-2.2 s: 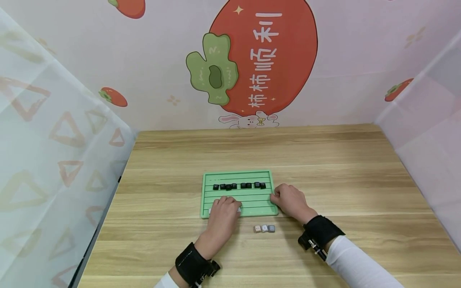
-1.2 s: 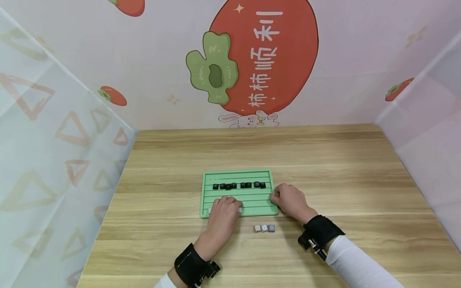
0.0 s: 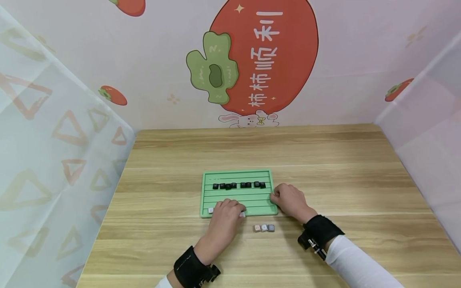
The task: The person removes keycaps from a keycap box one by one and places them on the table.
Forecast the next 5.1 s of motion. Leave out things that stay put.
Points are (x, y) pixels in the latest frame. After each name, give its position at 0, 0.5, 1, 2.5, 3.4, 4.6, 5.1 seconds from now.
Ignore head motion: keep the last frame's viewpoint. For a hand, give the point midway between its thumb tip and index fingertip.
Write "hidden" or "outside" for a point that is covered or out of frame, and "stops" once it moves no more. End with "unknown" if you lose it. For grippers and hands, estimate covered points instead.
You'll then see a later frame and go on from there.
white keycap: (243, 214) (244, 218) (246, 220) (250, 228) hidden (250, 229) (250, 229)
left hand: (242, 215) (244, 218) (245, 222) (249, 231) (249, 225) (238, 212) (233, 208)

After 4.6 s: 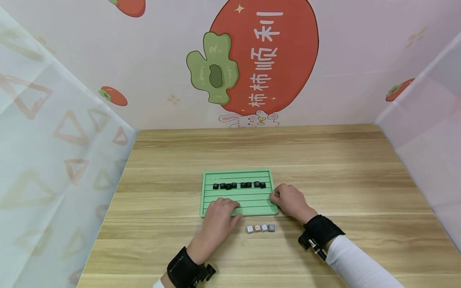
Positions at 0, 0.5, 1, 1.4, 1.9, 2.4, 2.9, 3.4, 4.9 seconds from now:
blue-gray keycap: (228, 210) (228, 210) (228, 210) (229, 210) (229, 210) (229, 210) (230, 210) (231, 210) (237, 220)
left hand: (238, 212) (233, 208) (231, 209) (228, 208) (228, 209) (227, 210) (228, 208) (231, 210) (235, 221)

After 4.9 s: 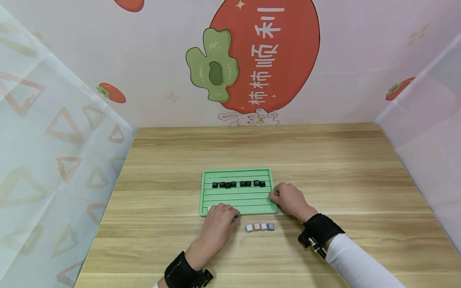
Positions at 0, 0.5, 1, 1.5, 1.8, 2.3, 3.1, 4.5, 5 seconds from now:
blue-gray keycap: (236, 219) (238, 225) (239, 228) stops
left hand: (235, 220) (238, 225) (238, 229) (239, 230) (239, 229) (241, 231) (237, 220) (227, 211) (223, 210)

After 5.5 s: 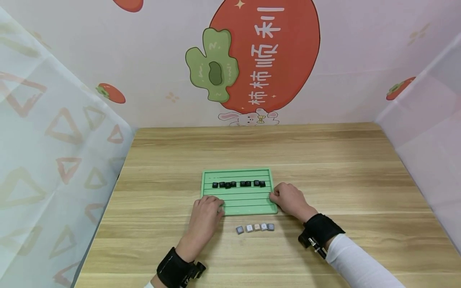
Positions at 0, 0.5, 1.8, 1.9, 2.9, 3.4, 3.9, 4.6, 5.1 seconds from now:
left hand: (221, 209) (220, 210) (221, 210) (221, 210) (220, 207) (222, 209) (224, 213) (228, 219) (231, 228)

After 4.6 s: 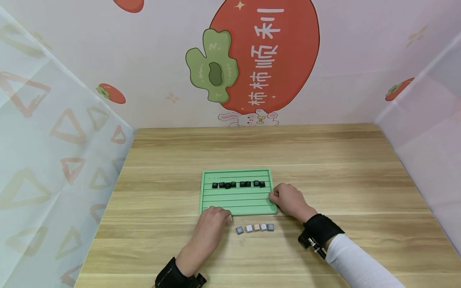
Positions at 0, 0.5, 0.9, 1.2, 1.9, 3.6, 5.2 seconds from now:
peach keycap: (229, 218) (232, 226) (234, 247) (234, 247) hidden hidden (232, 229)
left hand: (227, 219) (230, 228) (230, 229) (231, 231) (231, 252) unknown

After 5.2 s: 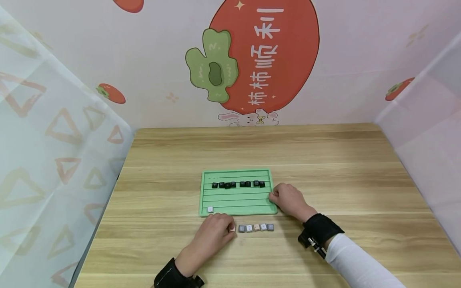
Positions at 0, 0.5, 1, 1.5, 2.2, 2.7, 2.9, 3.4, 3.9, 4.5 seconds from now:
left hand: (231, 234) (231, 230) (225, 220) (219, 215) (212, 212) stops

